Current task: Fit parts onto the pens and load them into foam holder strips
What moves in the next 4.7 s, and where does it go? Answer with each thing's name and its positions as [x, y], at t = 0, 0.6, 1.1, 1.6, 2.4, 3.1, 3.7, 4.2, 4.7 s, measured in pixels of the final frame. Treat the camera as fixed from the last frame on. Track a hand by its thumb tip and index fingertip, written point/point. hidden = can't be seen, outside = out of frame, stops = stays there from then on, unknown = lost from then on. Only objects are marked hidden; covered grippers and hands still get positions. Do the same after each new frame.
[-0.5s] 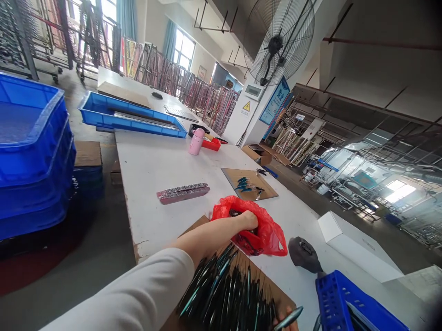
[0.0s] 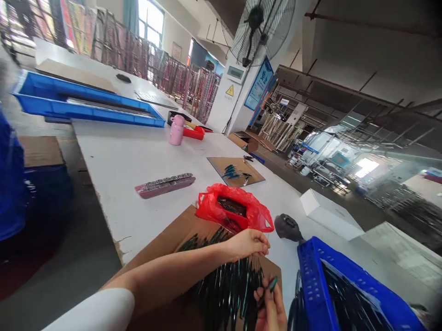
left hand: [269, 249]/[268, 249] [278, 266]/[276, 267] [279, 266]/[277, 267] [278, 253]/[272, 255] [284, 272]/[279, 273] [280, 275]/[279, 275] [277, 278]/[277, 279] unknown

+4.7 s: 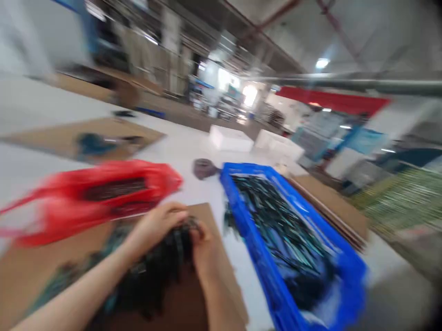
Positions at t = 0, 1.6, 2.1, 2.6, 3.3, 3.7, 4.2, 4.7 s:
left hand: [182, 216]/[183, 215] [135, 163]/[138, 162] [131, 175]/[128, 177] [156, 197]/[156, 198] [177, 215]/[177, 213] [177, 215]/[176, 214] stops

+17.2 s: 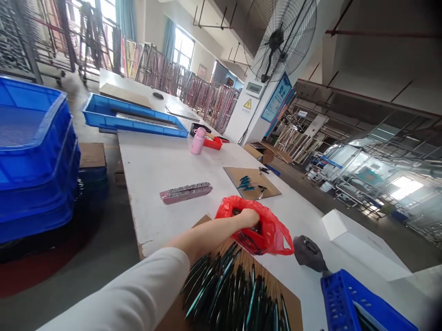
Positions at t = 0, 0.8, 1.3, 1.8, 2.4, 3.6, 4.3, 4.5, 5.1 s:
dark teal pen: hidden hidden hidden hidden [293, 318] [293, 318] [291, 319] [292, 318] [285, 310]

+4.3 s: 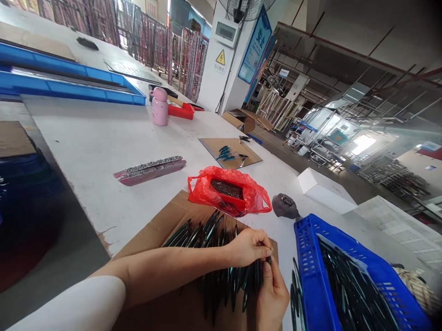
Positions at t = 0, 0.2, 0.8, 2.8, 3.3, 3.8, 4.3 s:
dark teal pen: hidden hidden hidden hidden hidden [285, 282] [269, 261]
left hand: [273, 254]/[269, 255] [275, 255]/[271, 252] [268, 242]/[266, 240] [249, 181]/[242, 187] [242, 189]/[239, 189] [266, 219]/[266, 211] [280, 252]/[274, 247]

